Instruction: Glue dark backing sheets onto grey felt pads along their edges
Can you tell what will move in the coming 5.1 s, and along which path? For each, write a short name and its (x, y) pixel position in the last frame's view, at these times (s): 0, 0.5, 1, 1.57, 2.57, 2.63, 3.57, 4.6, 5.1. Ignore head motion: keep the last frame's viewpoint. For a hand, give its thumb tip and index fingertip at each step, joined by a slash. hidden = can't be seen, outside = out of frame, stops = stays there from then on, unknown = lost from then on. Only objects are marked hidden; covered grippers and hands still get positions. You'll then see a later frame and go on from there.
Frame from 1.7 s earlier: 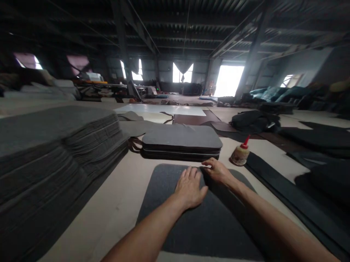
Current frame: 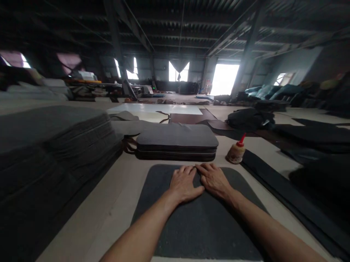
grey felt pad with backing: (194, 202) (194, 202) (194, 202) (194, 202) (203, 186) (198, 166) (176, 135) (181, 134) (181, 134)
black rounded pad: (335, 178) (335, 178) (335, 178) (335, 178) (335, 178) (335, 178) (335, 178) (335, 178) outside
left hand: (204, 187)/(198, 169) (203, 186)/(197, 167) (202, 185)/(197, 169) (178, 212)/(180, 194) (127, 175)/(136, 176) (130, 145)/(137, 148) (143, 139)/(147, 135) unknown
right hand: (203, 174)/(196, 167) (199, 173)/(197, 166) (216, 182)/(220, 170) (243, 227)/(236, 201) unknown

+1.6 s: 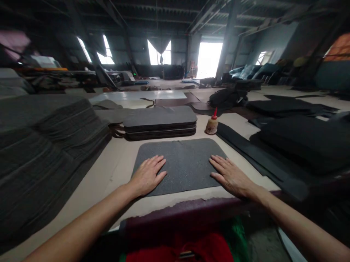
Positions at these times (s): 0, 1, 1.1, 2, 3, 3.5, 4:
grey felt pad with backing: (180, 164) (176, 142) (174, 131) (160, 116) (163, 114) stops
black rounded pad: (309, 132) (309, 132) (309, 132) (309, 132) (309, 132) (317, 130) (308, 142)
left hand: (165, 171)/(166, 160) (117, 139)/(125, 143) (115, 118)/(122, 123) (128, 123)/(132, 119) unknown

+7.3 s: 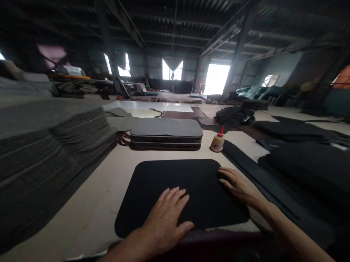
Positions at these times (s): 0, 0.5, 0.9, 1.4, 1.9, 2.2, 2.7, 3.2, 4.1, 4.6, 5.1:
glue bottle with red nozzle: (218, 143) (218, 143) (218, 143) (198, 174) (186, 179) (171, 188) (159, 202) (149, 178) (154, 158) (150, 158) (158, 154)

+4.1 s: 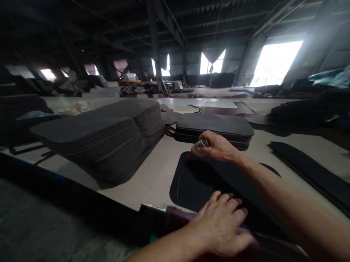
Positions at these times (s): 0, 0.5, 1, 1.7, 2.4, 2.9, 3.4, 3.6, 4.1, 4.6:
glue bottle with red nozzle: (200, 148) (195, 148) (203, 145) (277, 155) (327, 179) outside outside (315, 229) (228, 194) (203, 179)
left hand: (259, 242)/(249, 212) (260, 243)/(249, 212) (259, 241)/(250, 212) (252, 235)/(250, 212) (244, 230)/(248, 211) (244, 229)/(247, 211) (246, 231)/(248, 210) (233, 209)/(239, 195) (170, 183)/(180, 178) (170, 182)/(177, 173)
right hand: (201, 149)/(201, 143) (195, 150)/(196, 145) (204, 146)/(203, 141) (279, 152)/(281, 149) (330, 177)/(333, 174) outside outside (318, 232)/(315, 217) (230, 199)/(229, 187) (205, 179)/(206, 171)

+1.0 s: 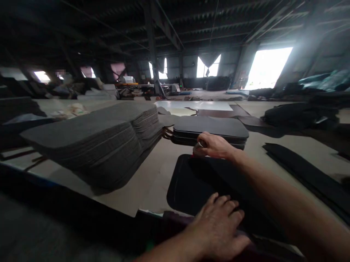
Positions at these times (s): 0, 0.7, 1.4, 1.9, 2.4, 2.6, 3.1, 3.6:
glue bottle with red nozzle: (200, 148) (271, 157) (317, 180) outside outside (307, 230) (224, 197) (200, 182)
left hand: (255, 244)/(246, 214) (249, 238)/(247, 214) (241, 233)/(245, 214) (241, 232)/(244, 213) (243, 234)/(245, 213) (229, 212)/(235, 198) (167, 188)/(177, 182) (167, 186)/(174, 176)
right hand: (201, 149)/(200, 144) (272, 154)/(274, 151) (320, 178)/(322, 174) outside outside (310, 232)/(307, 217) (227, 202)/(225, 190) (201, 182)/(202, 174)

